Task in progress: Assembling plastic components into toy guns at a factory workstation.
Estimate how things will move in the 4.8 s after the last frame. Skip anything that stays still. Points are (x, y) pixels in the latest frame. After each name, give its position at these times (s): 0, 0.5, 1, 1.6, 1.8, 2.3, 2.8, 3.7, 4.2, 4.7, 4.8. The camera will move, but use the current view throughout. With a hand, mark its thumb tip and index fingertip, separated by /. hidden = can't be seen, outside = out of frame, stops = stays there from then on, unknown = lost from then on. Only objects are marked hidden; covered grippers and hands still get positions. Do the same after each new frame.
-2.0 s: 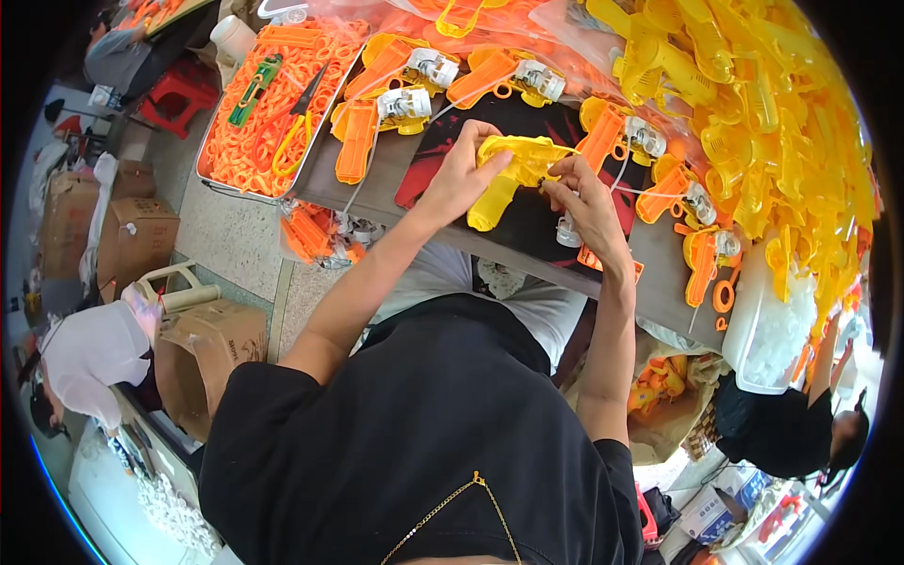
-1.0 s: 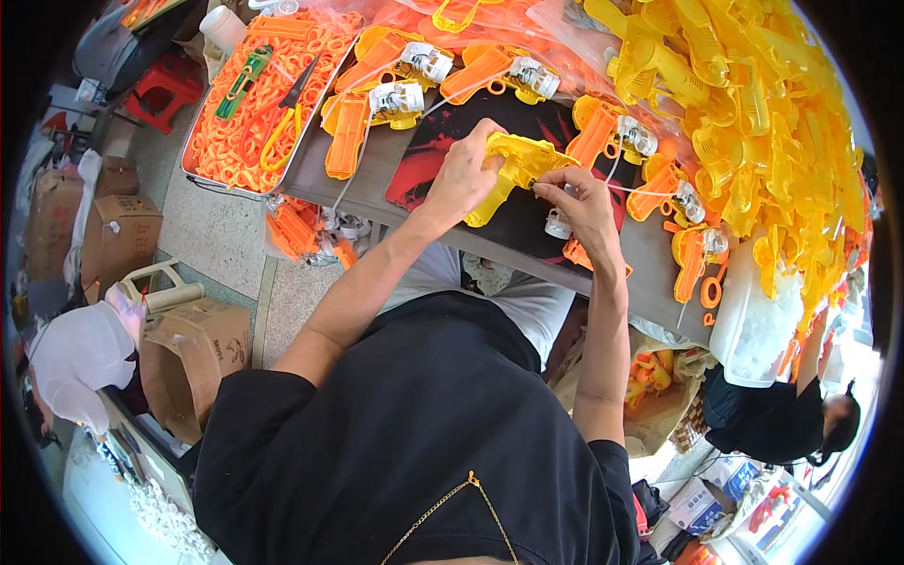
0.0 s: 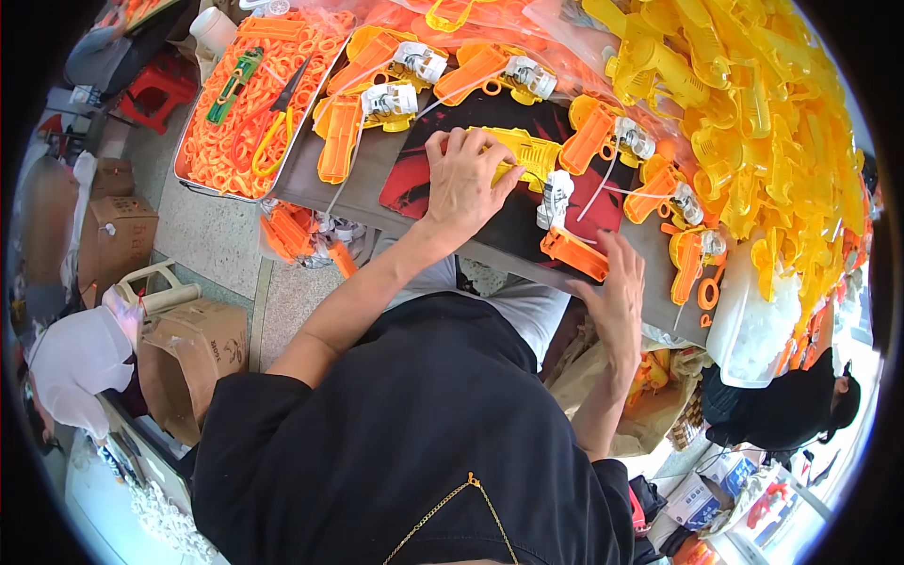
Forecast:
yellow toy gun shell: (523, 153) (519, 143) (520, 150) (501, 135) (492, 135) (502, 142) (496, 149) (506, 156) (499, 141) (482, 128) (475, 118)
orange grip with wired white motor: (562, 230) (570, 154) (513, 161) (496, 157) (496, 159) (487, 158) (495, 157) (529, 178) (523, 171) (532, 148) (533, 154)
left hand: (516, 170)/(506, 158) (518, 170)/(520, 159) (513, 171)/(488, 115) (489, 172)/(494, 144) (487, 179)/(492, 157) (480, 179)/(487, 158) (465, 170)/(475, 150) (499, 170)/(499, 160) (502, 174)/(499, 165) (521, 161)/(551, 123) (523, 159)/(562, 118)
right hand: (578, 272)/(601, 233) (608, 140)/(616, 139) (516, 207)/(531, 183) (516, 159)/(519, 154) (519, 156)/(523, 149) (508, 171)/(531, 152) (521, 185)/(531, 170) (543, 182)/(531, 155) (555, 167)/(556, 153) (564, 128)/(561, 157) (558, 130)/(559, 159)

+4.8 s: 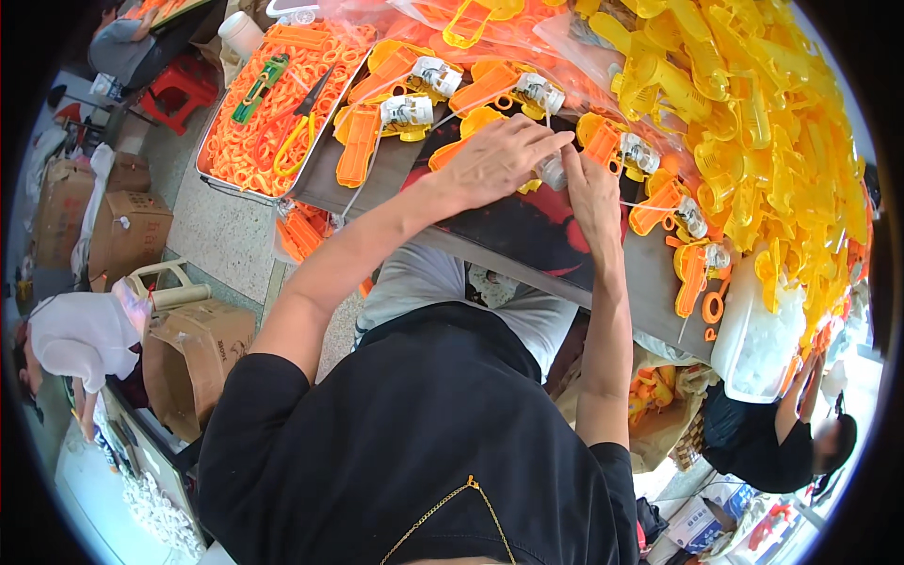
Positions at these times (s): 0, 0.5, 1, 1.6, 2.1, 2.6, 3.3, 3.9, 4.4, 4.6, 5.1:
yellow toy gun shell: (487, 130) (521, 167) (523, 163) (539, 155) (538, 156) (529, 152) (529, 154) (499, 153) (492, 176) (504, 166) (500, 156)
orange grip with wired white motor: (542, 167) (532, 151) (503, 137) (518, 140) (516, 141) (492, 129) (502, 146) (507, 138) (495, 158) (502, 149) (503, 155)
left hand: (532, 170)/(570, 131) (528, 165)/(573, 123) (512, 153)/(523, 117) (526, 153)/(527, 118) (525, 153)/(530, 116) (509, 140)/(515, 108) (515, 148)/(537, 122) (500, 151)/(523, 128) (489, 176)/(509, 149) (503, 169)/(520, 138) (487, 167)/(486, 150)
right hand: (566, 143)/(567, 172) (569, 136)/(559, 167) (563, 171)/(556, 159) (528, 162)/(534, 159) (525, 175)/(529, 161) (518, 181)/(562, 119) (523, 174)/(571, 114) (496, 175)/(549, 118) (695, 314)/(700, 313) (703, 322)/(706, 331) (700, 322)/(696, 324)

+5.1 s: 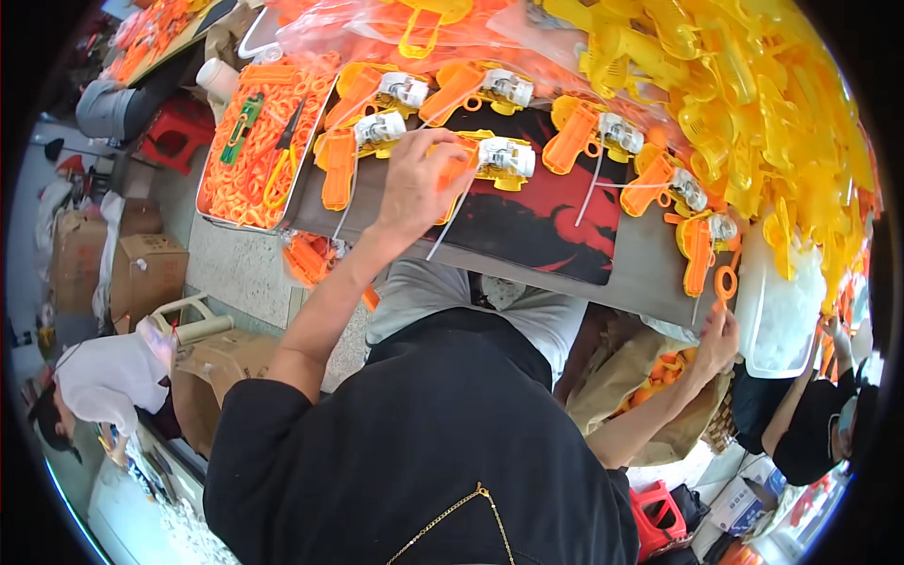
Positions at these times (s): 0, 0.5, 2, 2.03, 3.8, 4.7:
small orange trigger ring: (719, 307) (524, 221) hidden hidden hidden hidden
left hand: (467, 172)/(462, 154) (473, 168)/(466, 161) (457, 153)/(448, 141) (458, 154)/(450, 142) (472, 174)/(475, 152) (496, 174)/(493, 142)
right hand: (716, 302)/(711, 304) (538, 231)/(545, 222) (460, 202)/(465, 192) (462, 202)/(467, 192) (513, 171)/(521, 151) (526, 168)/(532, 147)

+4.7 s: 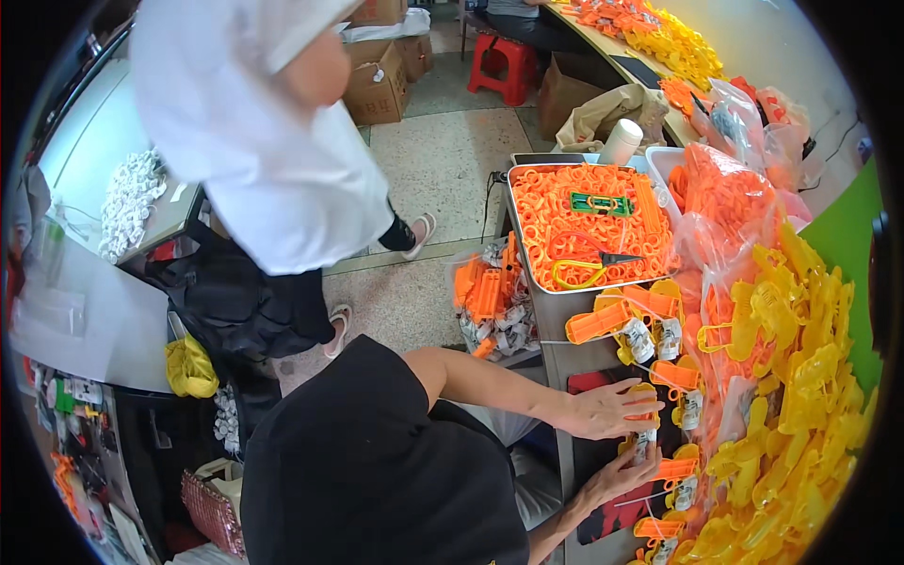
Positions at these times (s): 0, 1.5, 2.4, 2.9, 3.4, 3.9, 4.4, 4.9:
yellow toy gun shell: (640, 420) (652, 411) (649, 423) (594, 550) (611, 560) (625, 559) stops
orange grip with wired white motor: (641, 427) (662, 424) (655, 444) (604, 562) outside stops
small orange trigger ring: hidden hidden hidden (582, 548) (597, 564) outside stops
left hand: (630, 435)/(654, 424) (620, 393)/(658, 402) (627, 402)/(659, 419) (574, 522)/(602, 548) (588, 557)/outside (610, 454)/(634, 459) (609, 463)/(632, 465) (707, 439)/(745, 424)
right hand: (638, 448)/(654, 445) (632, 442)/(650, 447) (636, 462)/(649, 463) outside outside (704, 542)/(713, 540) (767, 423)/(789, 410) (802, 444)/(818, 434)

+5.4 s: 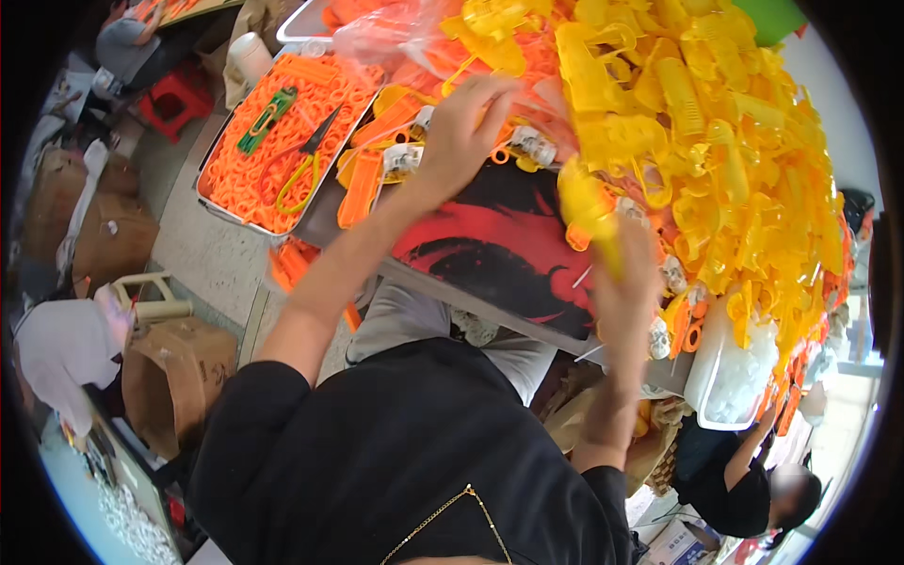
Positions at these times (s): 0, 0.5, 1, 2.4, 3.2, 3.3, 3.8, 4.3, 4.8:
yellow toy gun shell: (595, 219) (475, 251) (470, 195) stops
yellow toy gun shell: (579, 191) (556, 195) (565, 193) (559, 193) (543, 185) (562, 197) stops
orange grip with wired white motor: hidden hidden hidden hidden hidden hidden (268, 271) (382, 236) (508, 298)
left hand: (506, 109)/(517, 89) (473, 291)/(466, 251) (454, 237)/(466, 222) (318, 255)/(306, 240) (340, 242)/(339, 224) (347, 249)/(346, 227) (258, 284)/(241, 263) (388, 240)/(352, 208) (452, 237)/(452, 201)
right hand: (596, 236)/(607, 208) (505, 270)/(507, 238) (577, 221)/(573, 204) (551, 228)/(545, 211) (547, 229)/(537, 214) (553, 233)/(543, 218) (555, 229)/(546, 215) (406, 258)/(423, 231) (578, 257)/(585, 252)

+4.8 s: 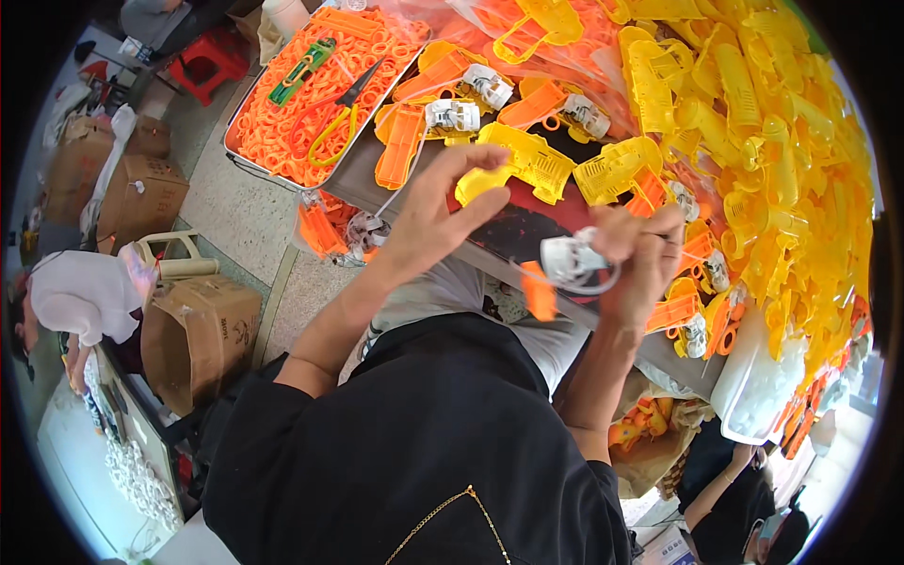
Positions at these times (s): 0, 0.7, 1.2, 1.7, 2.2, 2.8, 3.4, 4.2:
orange grip with wired white motor: (559, 268) (632, 278) (629, 277) (593, 253) (568, 223) (585, 176) (596, 178) (506, 172)
left hand: (502, 198)/(504, 160) (514, 167)/(514, 132) (513, 165)/(520, 140) (512, 179)/(513, 158) (527, 180)/(519, 175) (533, 181)/(528, 176) (533, 186)/(538, 179) (498, 202)/(504, 173)
right hand: (638, 232)/(644, 229) (552, 196)/(542, 170) (549, 197)/(558, 194) (536, 199)/(546, 198) (567, 207)/(589, 175) (599, 179)/(606, 164) (626, 173)/(614, 153) (542, 176)/(542, 156)

